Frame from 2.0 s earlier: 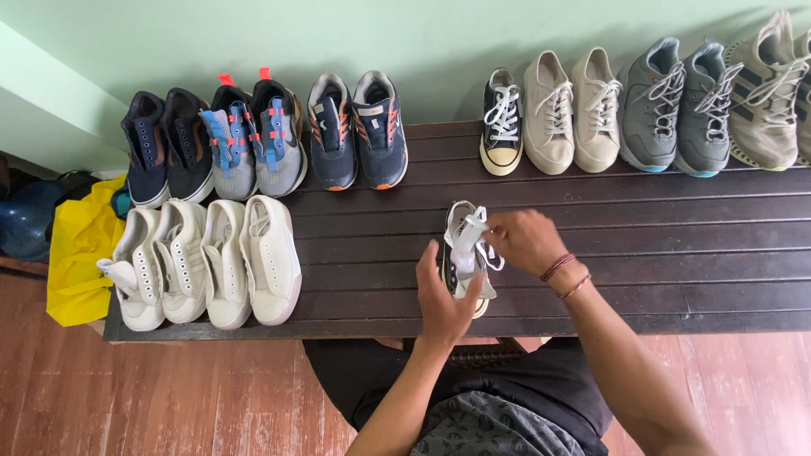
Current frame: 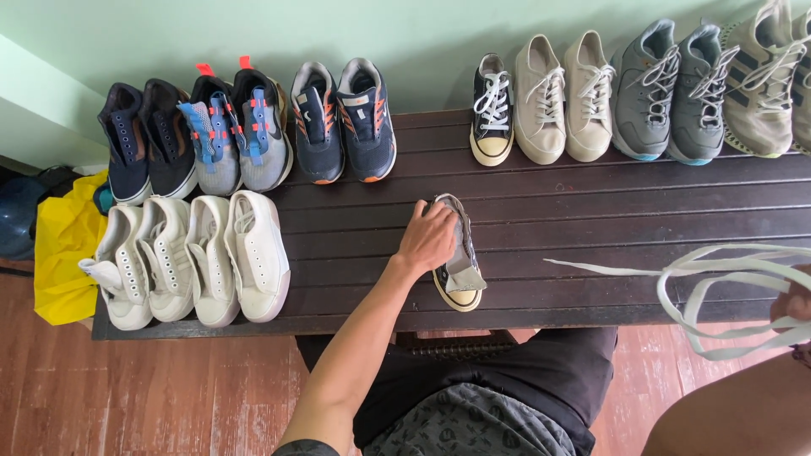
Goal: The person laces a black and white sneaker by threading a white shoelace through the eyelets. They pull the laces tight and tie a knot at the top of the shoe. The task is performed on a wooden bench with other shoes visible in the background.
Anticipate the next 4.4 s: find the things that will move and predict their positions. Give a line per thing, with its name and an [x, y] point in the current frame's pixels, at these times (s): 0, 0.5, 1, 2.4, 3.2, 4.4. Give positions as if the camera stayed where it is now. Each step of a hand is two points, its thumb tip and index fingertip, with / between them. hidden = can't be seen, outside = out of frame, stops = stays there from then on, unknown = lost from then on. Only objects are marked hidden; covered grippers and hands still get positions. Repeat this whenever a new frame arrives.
white shoelace: hidden [712, 285] [714, 284] [631, 264] [524, 246] [431, 305]
left hand: [451, 232]/[453, 223] [455, 250]/[451, 257] [463, 269]/[448, 269] [455, 232]/[454, 222] [363, 225]/[369, 220] [269, 260]/[280, 254]

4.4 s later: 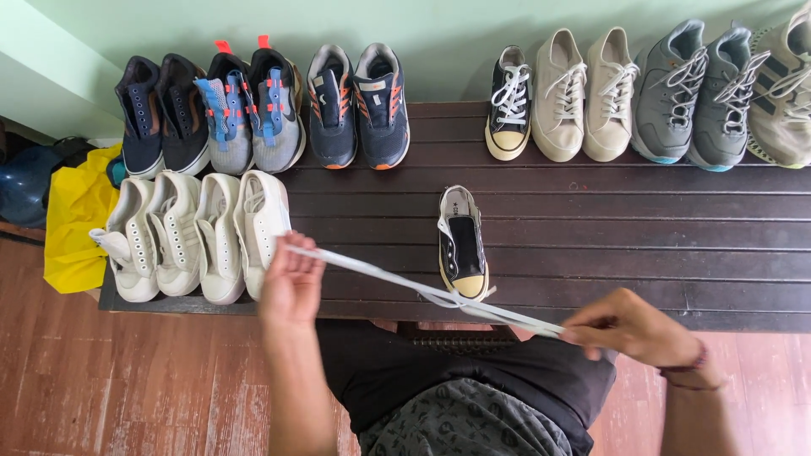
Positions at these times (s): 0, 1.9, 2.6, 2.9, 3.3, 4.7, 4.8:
white shoelace: [437, 294] [481, 377] [487, 286] [484, 285] [483, 284] [481, 307] [486, 299]
left hand: [279, 238]/[290, 233] [158, 308]/[152, 299] [461, 272]/[464, 274] [474, 264]/[474, 257] [474, 265]/[476, 261] [462, 267]/[465, 267] [464, 272]/[465, 258]

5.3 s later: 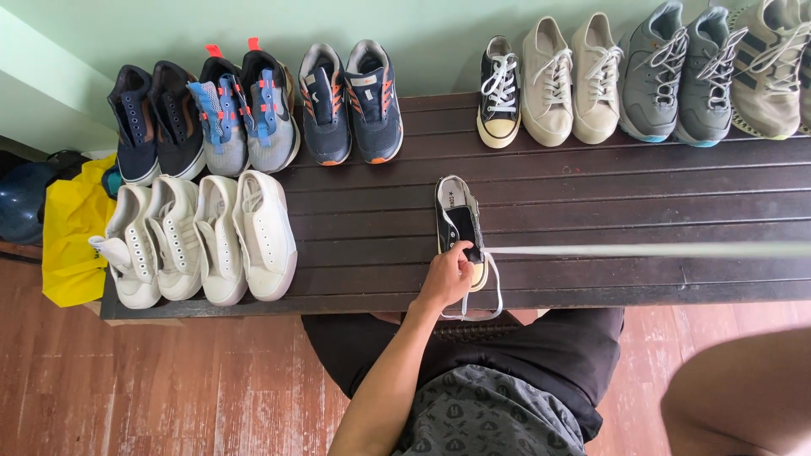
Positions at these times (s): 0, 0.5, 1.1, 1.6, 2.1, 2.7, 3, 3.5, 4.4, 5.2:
white shoelace: [583, 251] [558, 218] [478, 242] [484, 257] [448, 240] [430, 282] [459, 276] [522, 254] stops
left hand: [470, 266]/[473, 247] [438, 261]/[436, 230] [437, 276]/[431, 245] [515, 334]/[527, 333] [431, 298]/[433, 287] [393, 236]/[398, 233] [413, 265]/[417, 267] [442, 250]/[447, 260] [434, 257]/[438, 266] [436, 262]/[440, 272]
right hand: [791, 207]/[766, 206] [762, 165]/[771, 152] [480, 214]/[473, 216] [493, 185]/[488, 189] [491, 157]/[483, 159] [397, 230]/[394, 235] [455, 229]/[450, 218] [462, 253]/[458, 246] stops

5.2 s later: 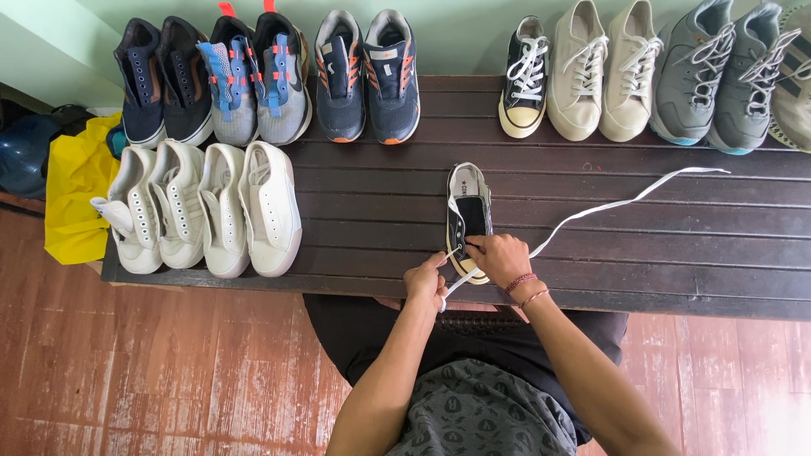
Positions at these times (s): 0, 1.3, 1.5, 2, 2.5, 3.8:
black and white canvas sneaker: [470, 223] [464, 223] [456, 225] [459, 223] [467, 213] [483, 207]
white shoelace: [535, 253] [535, 247] [490, 255] [524, 234] [562, 215] [566, 222]
left hand: [445, 254]/[447, 264] [448, 287]/[445, 223] [454, 278]/[453, 225] [464, 264]/[455, 235] [463, 262]/[464, 233] [494, 264]/[485, 234]
right hand: [470, 248]/[467, 240] [467, 240]/[472, 248] [473, 228]/[472, 238] [654, 173]/[633, 190] [721, 189]/[715, 194] [709, 201]/[705, 204]

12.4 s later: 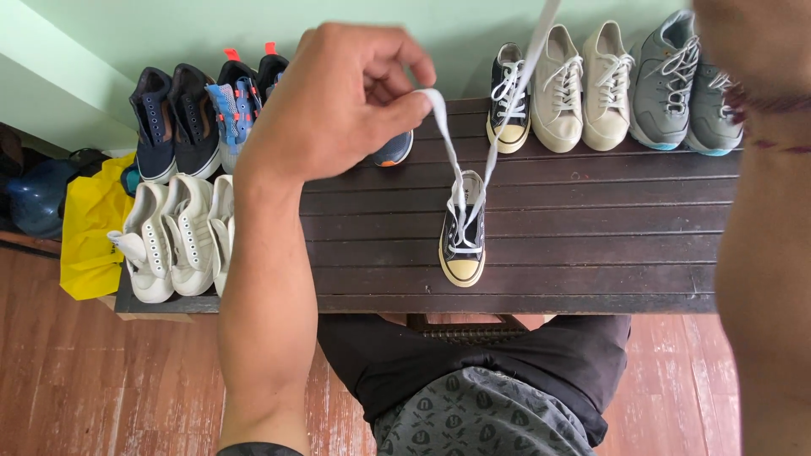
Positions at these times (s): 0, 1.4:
white shoelace: [471, 190] [464, 175]
left hand: [421, 99]/[424, 95] [454, 62]/[469, 47]
right hand: [569, 21]/[578, 23] [467, 86]/[511, 59]

